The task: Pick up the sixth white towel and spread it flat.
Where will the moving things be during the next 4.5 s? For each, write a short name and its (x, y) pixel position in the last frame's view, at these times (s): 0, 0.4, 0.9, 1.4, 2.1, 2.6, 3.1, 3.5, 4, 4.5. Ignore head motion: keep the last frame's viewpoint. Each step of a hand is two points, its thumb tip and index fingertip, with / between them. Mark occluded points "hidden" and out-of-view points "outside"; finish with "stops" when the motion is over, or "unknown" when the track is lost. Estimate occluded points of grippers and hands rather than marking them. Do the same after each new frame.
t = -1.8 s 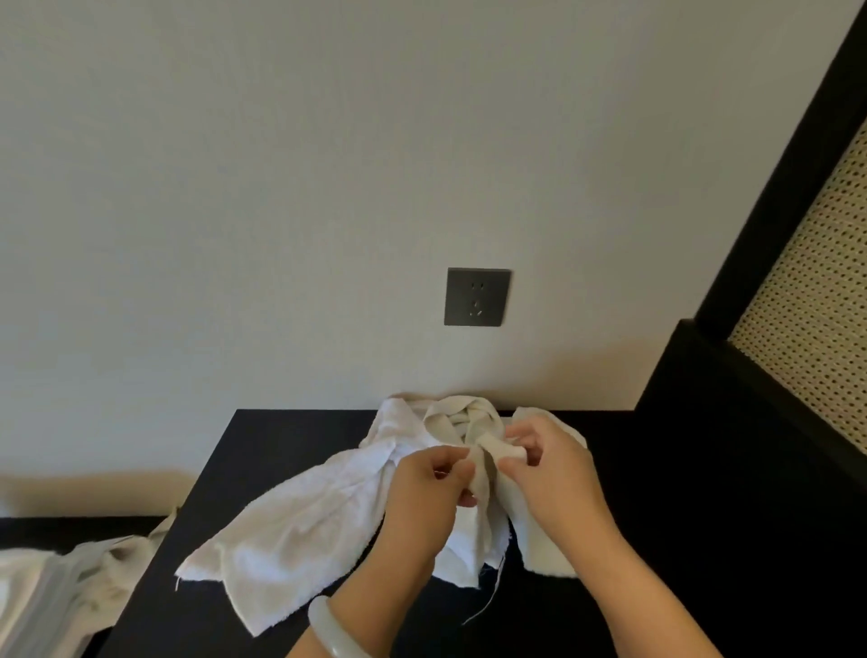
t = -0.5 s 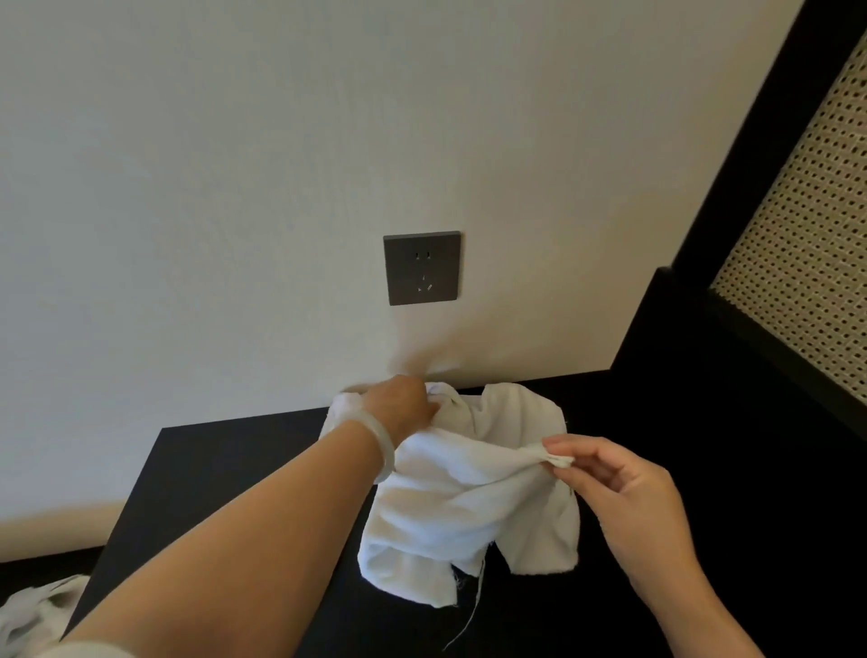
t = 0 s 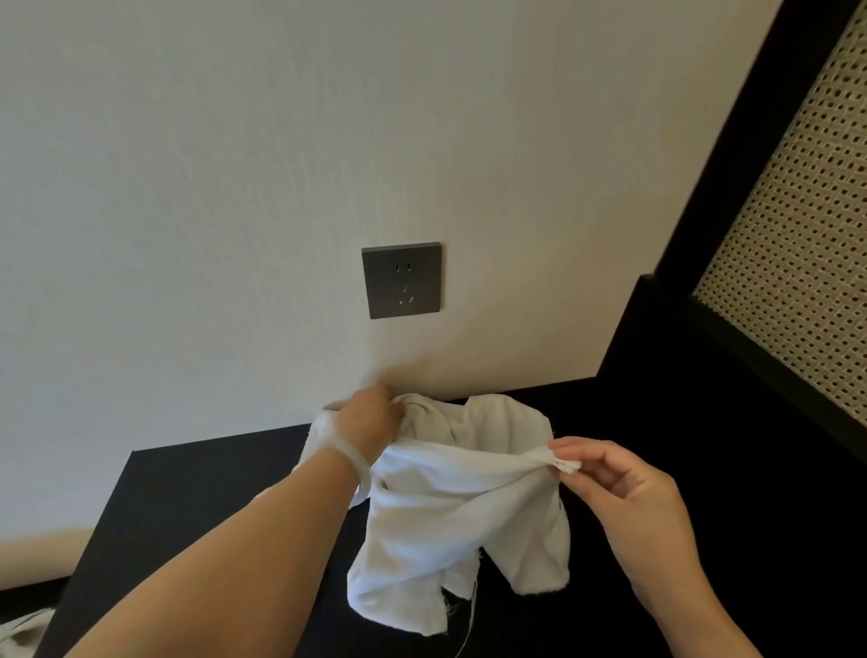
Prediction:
white towel: (458, 505) (473, 477) (403, 474) (386, 564) (411, 556) (429, 633) (432, 631) outside outside (443, 619)
white towel: (317, 437) (317, 437) (317, 437) (317, 437) (317, 437) (317, 437) (317, 437) (317, 437) outside (188, 543)
left hand: (393, 400)/(388, 406) (274, 334)/(305, 325) (71, 299)/(94, 293) (104, 386)/(124, 364) outside outside outside outside/(369, 609) (278, 603)/(285, 546) (115, 526)/(121, 506)
right hand: (565, 475)/(555, 455) (630, 393)/(632, 378) (649, 327)/(648, 307) (623, 351)/(616, 339) (604, 622)/(586, 597) outside outside (451, 655)/(457, 564) outside/(459, 561) (452, 628)/(461, 558)

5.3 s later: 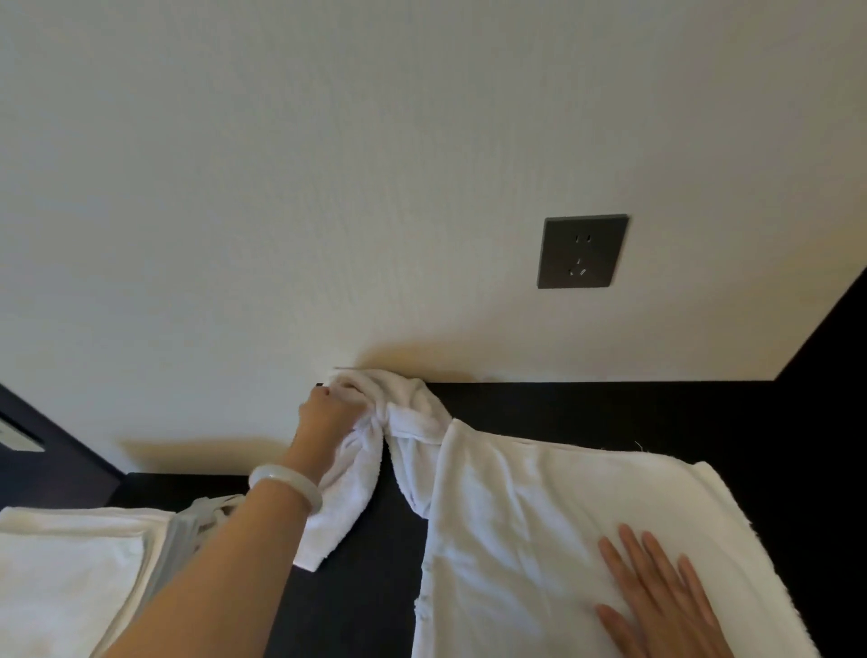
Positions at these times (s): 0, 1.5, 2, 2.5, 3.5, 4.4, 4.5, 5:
white towel: (589, 554) (583, 575) (586, 567) (585, 571) stops
white towel: (373, 431) (317, 439) stops
left hand: (366, 406)/(348, 402) (451, 458)/(457, 454) (454, 454)/(448, 454) (457, 456)/(451, 458) (450, 445)/(440, 455) (451, 447)/(442, 457) (450, 440)/(439, 452) (447, 468)/(417, 472)
right hand: (594, 589)/(596, 518) (688, 485)/(687, 476) (696, 488)/(685, 468) (663, 490)/(670, 473) (675, 469)/(674, 454) (688, 470)/(680, 459) (687, 461)/(683, 456) (704, 477)/(713, 475)

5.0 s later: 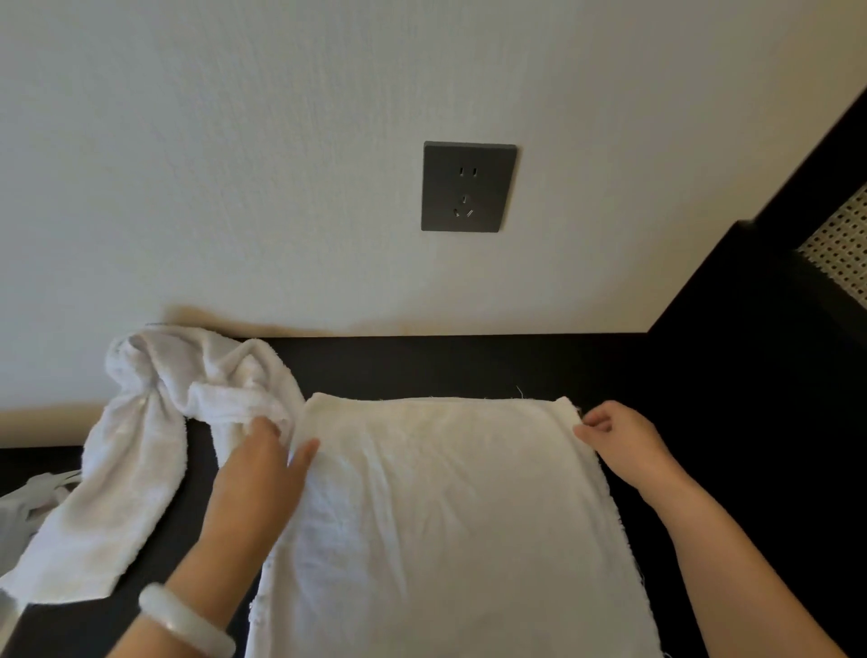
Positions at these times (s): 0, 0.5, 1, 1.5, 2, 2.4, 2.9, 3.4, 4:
white towel: (451, 532) (456, 564) (453, 571) (451, 568) (458, 557) (452, 541) (448, 537) (450, 550) (451, 577)
left hand: (316, 434)/(282, 439) (300, 492)/(280, 503) (289, 495)/(281, 503) (270, 492)/(263, 515) (368, 491)/(342, 448) (357, 439)/(331, 395) (371, 420)/(350, 382) (410, 503)/(400, 457) (401, 626)/(398, 552)
right hand: (576, 426)/(583, 423) (589, 473)/(590, 493) (592, 499)/(592, 492) (608, 495)/(617, 507) (564, 482)/(604, 442) (536, 429)/(569, 390) (522, 394)/(555, 368) (483, 465)/(506, 428) (464, 606)/(474, 527)

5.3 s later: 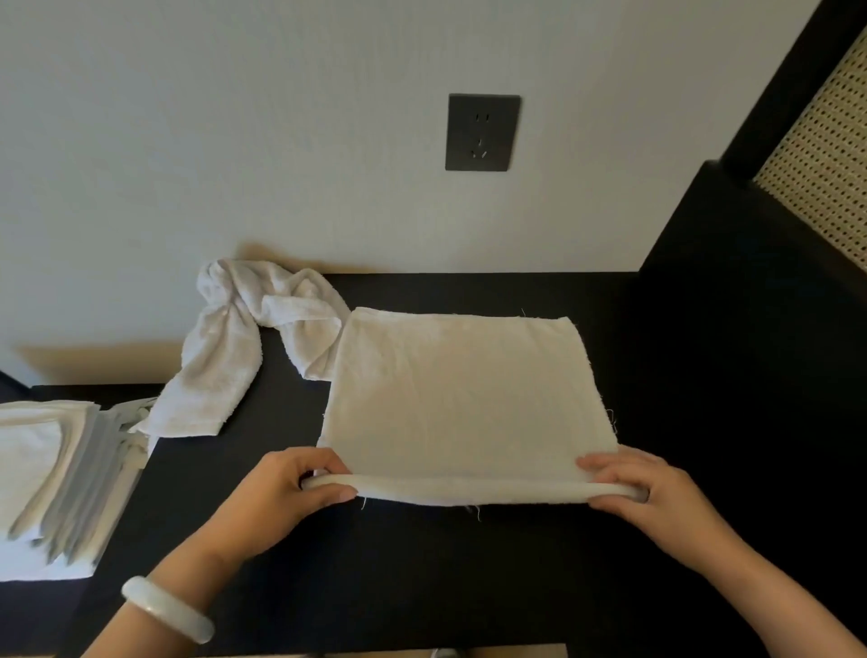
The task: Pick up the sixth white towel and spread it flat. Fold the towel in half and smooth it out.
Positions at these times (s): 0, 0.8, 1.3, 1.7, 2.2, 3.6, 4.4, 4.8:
white towel: (467, 414) (464, 396) (461, 391) (465, 391) (470, 398) (471, 397) (466, 397) (459, 397)
left hand: (358, 493)/(361, 484) (336, 343)/(338, 361) (343, 325)/(341, 348) (424, 354)/(421, 334) (404, 372)/(395, 344) (338, 428)/(318, 423) (412, 380)/(398, 355) (403, 379)/(399, 350)
right hand: (590, 506)/(581, 496) (576, 349)/(570, 361) (575, 343)/(584, 360) (522, 343)/(530, 329) (543, 372)/(562, 337) (415, 412)/(433, 368) (544, 364)/(567, 333) (495, 371)/(508, 333)

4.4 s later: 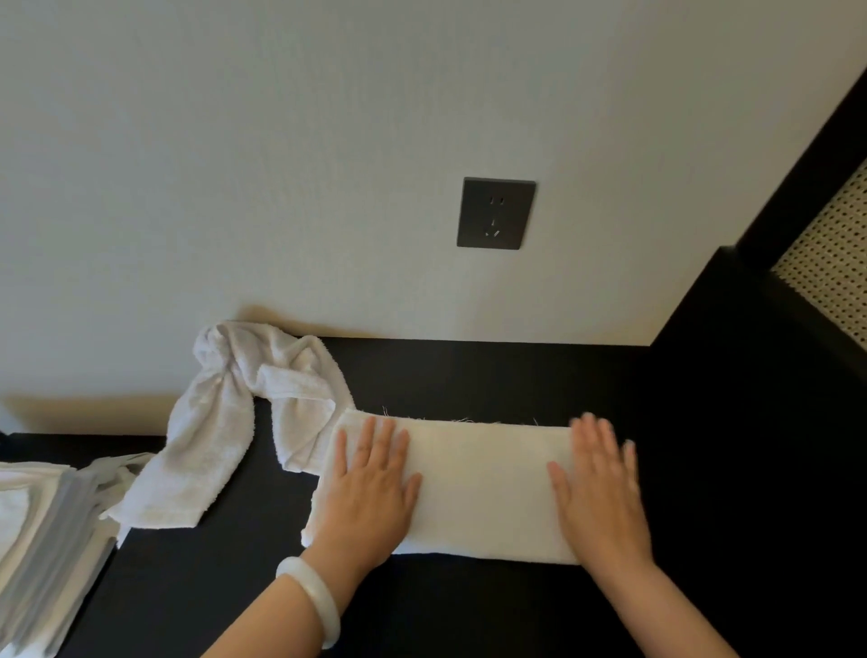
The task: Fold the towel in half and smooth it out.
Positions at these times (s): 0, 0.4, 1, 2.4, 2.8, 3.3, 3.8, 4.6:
white towel: (471, 488) (463, 490) (468, 481) (202, 515) outside outside outside outside
left hand: (413, 468)/(399, 434) (404, 465)/(400, 428) (346, 489)/(312, 455) outside outside outside outside outside
right hand: (557, 455)/(581, 420) (504, 460)/(517, 415) (583, 476)/(622, 462) (191, 441)/(211, 428) outside outside outside/(26, 505) (2, 481)/(38, 426)

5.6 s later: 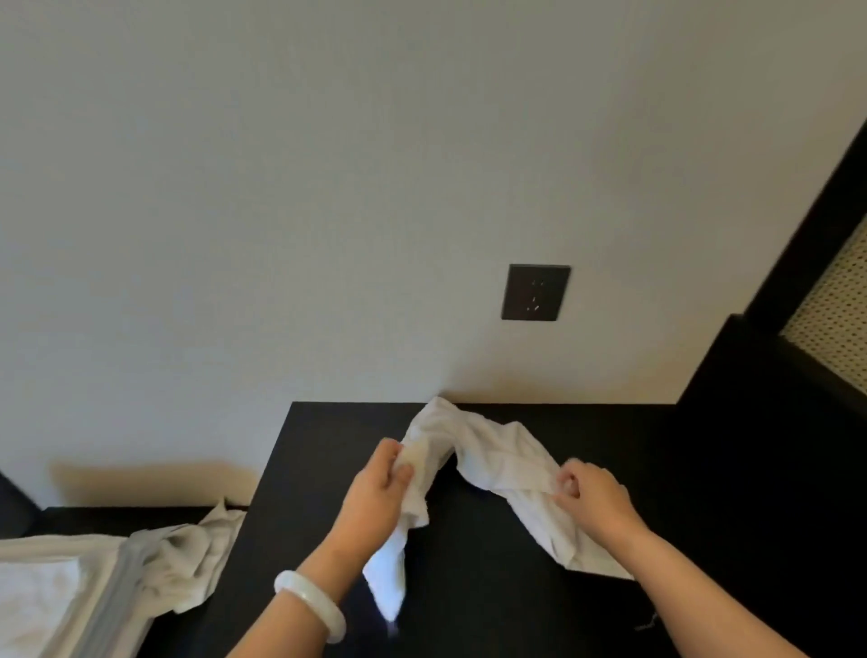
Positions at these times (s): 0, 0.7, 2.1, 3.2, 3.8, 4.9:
white towel: (474, 454) (467, 471) (492, 481) (491, 463) (500, 484) (533, 529)
left hand: (407, 463)/(411, 465) (399, 489)/(405, 471) (424, 476)/(435, 459) (512, 464)/(512, 466) (522, 483)/(551, 473) (474, 505)/(490, 510)
right hand: (549, 492)/(555, 488) (557, 481)/(544, 460) (522, 507)/(525, 510) (539, 462)/(541, 458) (582, 493)/(577, 485) (654, 524)/(656, 516)

